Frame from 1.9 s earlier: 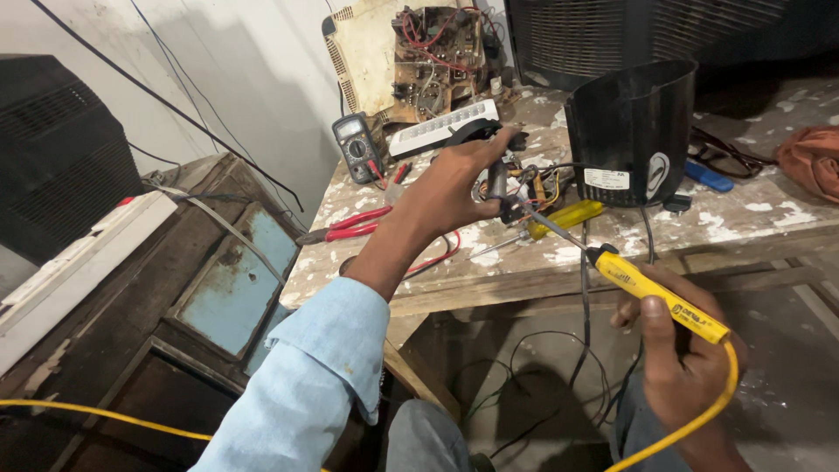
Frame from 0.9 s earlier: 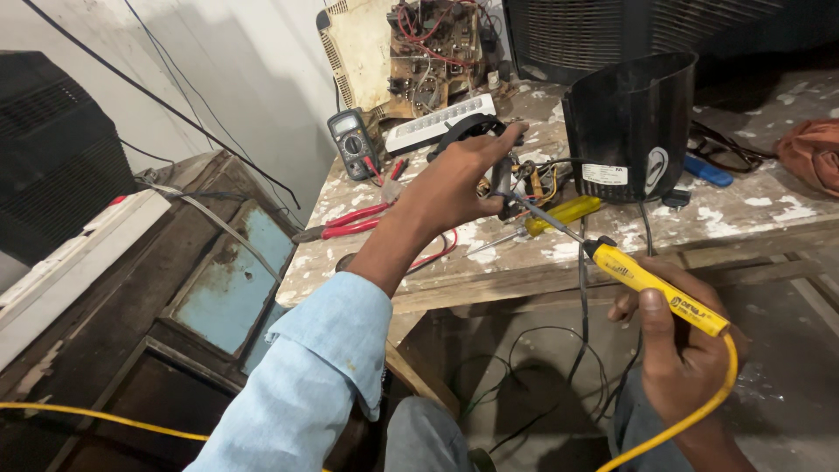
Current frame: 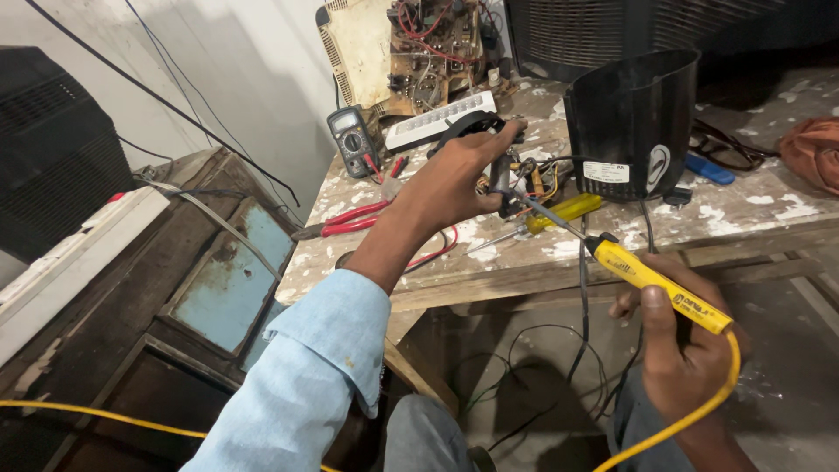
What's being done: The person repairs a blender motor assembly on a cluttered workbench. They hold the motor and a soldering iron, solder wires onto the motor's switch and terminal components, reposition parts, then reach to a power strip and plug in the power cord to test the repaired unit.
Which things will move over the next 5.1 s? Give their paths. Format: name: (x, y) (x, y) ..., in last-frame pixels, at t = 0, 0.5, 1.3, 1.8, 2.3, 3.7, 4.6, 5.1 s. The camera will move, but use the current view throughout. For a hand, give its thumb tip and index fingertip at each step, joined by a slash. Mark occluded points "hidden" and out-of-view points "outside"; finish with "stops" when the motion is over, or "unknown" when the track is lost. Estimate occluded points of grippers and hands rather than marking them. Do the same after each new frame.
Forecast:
yellow soldering iron: (628, 266) (629, 269) (628, 270) (628, 269) (632, 270) (601, 211) (538, 215) (508, 217)
small solder wire spool: (499, 173) (502, 175) (499, 175) (499, 174) (501, 175) (400, 221) (404, 194) (405, 193)
left hand: (497, 198)/(518, 119) (497, 201)/(522, 120) (495, 199)/(519, 118) (495, 198)/(520, 117) (497, 200)/(522, 120) (398, 230)/(384, 198) (413, 207)/(392, 173) (417, 206)/(389, 167)
right hand: (652, 289)/(647, 263) (655, 291)/(651, 265) (651, 293)/(648, 267) (653, 293)/(648, 268) (655, 295)/(653, 268) (623, 242)/(624, 221) (563, 240)/(571, 225) (511, 241)/(515, 206)

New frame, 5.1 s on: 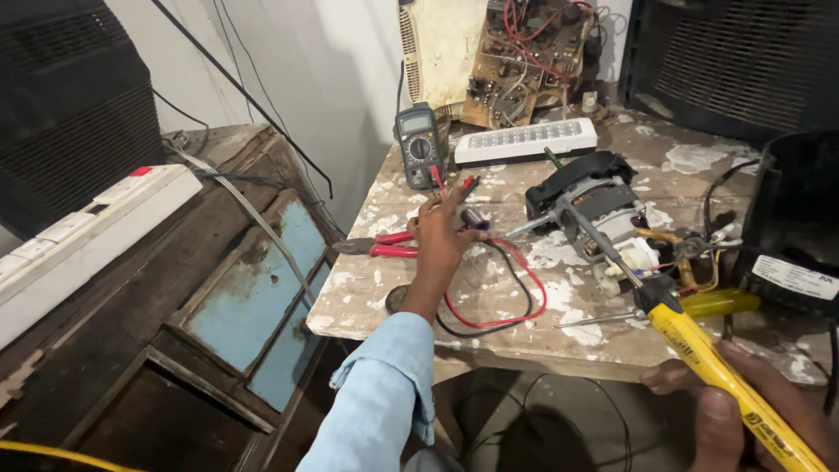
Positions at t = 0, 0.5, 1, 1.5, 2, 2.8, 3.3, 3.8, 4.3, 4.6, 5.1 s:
yellow soldering iron: (682, 330) (735, 334) (833, 340) (806, 341) (785, 361) (769, 407) (749, 435) (745, 431) (748, 430) (757, 431) (748, 424)
black rotary switch with wires: (651, 291) (651, 291) (652, 286) (623, 281) (621, 281) (628, 283) (630, 278) stops
left hand: (485, 239)/(462, 187) (514, 259)/(505, 239) (628, 303)/(621, 285) (595, 279)/(593, 271) (594, 285)/(592, 277) (603, 290)/(601, 283) (601, 280)/(601, 275) stops
right hand: (691, 371)/(690, 314) (772, 390)/(789, 360) outside outside (826, 414)/(830, 374) (797, 414)/(755, 426) (798, 448)/outside (797, 461)/outside (795, 444)/(752, 446) outside/(806, 464) outside/(804, 442)

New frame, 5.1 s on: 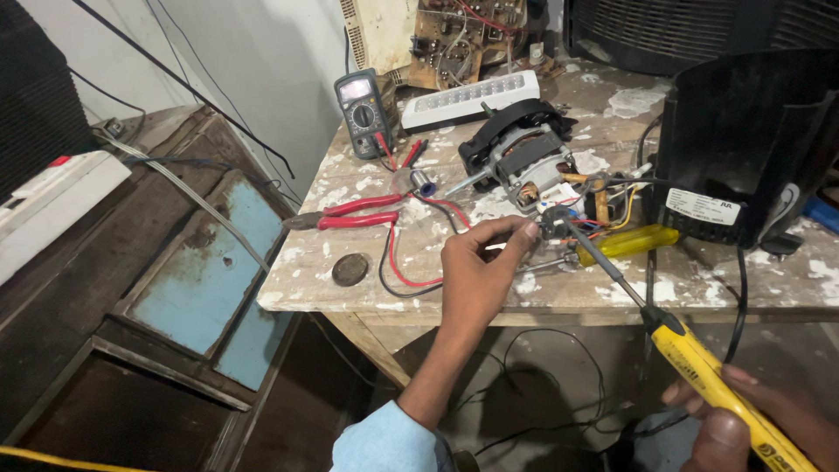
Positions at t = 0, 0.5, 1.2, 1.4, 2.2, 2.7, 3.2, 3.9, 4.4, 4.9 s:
yellow soldering iron: (684, 354) (688, 355) (689, 358) (687, 351) (701, 364) (690, 357) (694, 356) (701, 364) stops
right hand: (741, 398)/(734, 365) (727, 375)/(696, 396) (726, 377)/(691, 385) (736, 372)/(702, 390) (752, 407)/(741, 375) (735, 423)/(725, 400) (740, 379)/(707, 399) (750, 381)/(719, 399) (742, 379)/(708, 384) (727, 381)/(701, 400)

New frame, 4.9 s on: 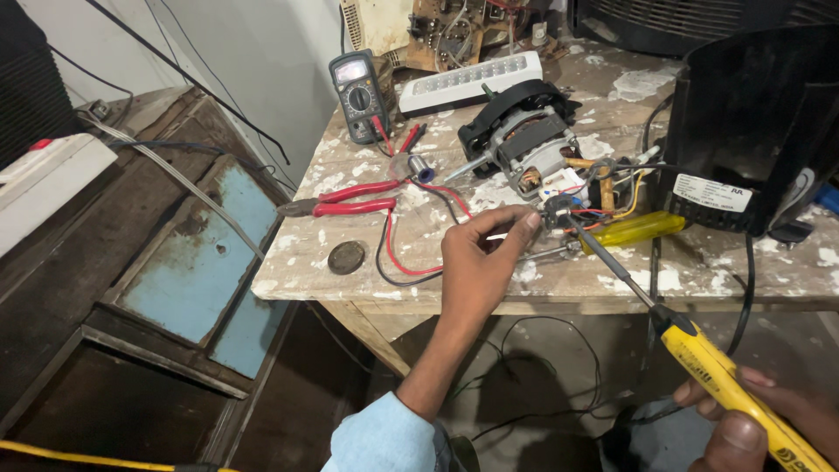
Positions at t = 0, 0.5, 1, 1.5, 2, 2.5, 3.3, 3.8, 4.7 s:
right hand: (726, 370)/(699, 388) (735, 373)/(699, 388) (747, 371)/(726, 367) (782, 390)/(754, 369) (744, 361)/(711, 372) (744, 370)/(713, 381) (739, 366)/(701, 373) (745, 372)/(715, 391) (760, 389)/(745, 386)

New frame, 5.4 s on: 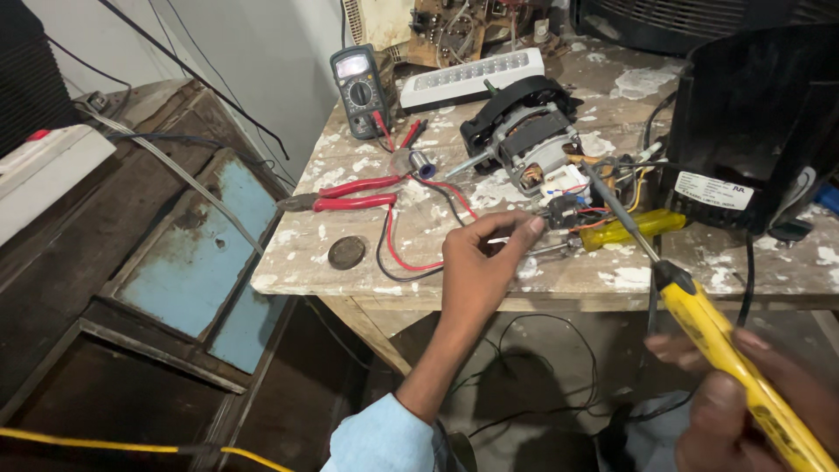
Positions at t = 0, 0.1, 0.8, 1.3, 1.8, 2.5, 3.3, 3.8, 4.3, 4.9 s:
yellow soldering iron: (692, 315) (680, 307) (408, 255) (149, 282) (164, 263) (177, 250) outside outside outside hidden
left hand: (538, 223)/(537, 219) (532, 233)/(532, 231) (422, 283)/(450, 276) (310, 311)/(315, 275) (285, 271)/(281, 256) (281, 259)/(276, 253) outside outside outside (182, 276)/(134, 215)
right hand: (719, 369)/(728, 331) (704, 355)/(721, 309) (474, 316)/(443, 276) (322, 314)/(274, 276) (294, 275)/(268, 247) (302, 277)/(281, 248) (70, 276)/(24, 248) outside outside (189, 245)/(124, 196)

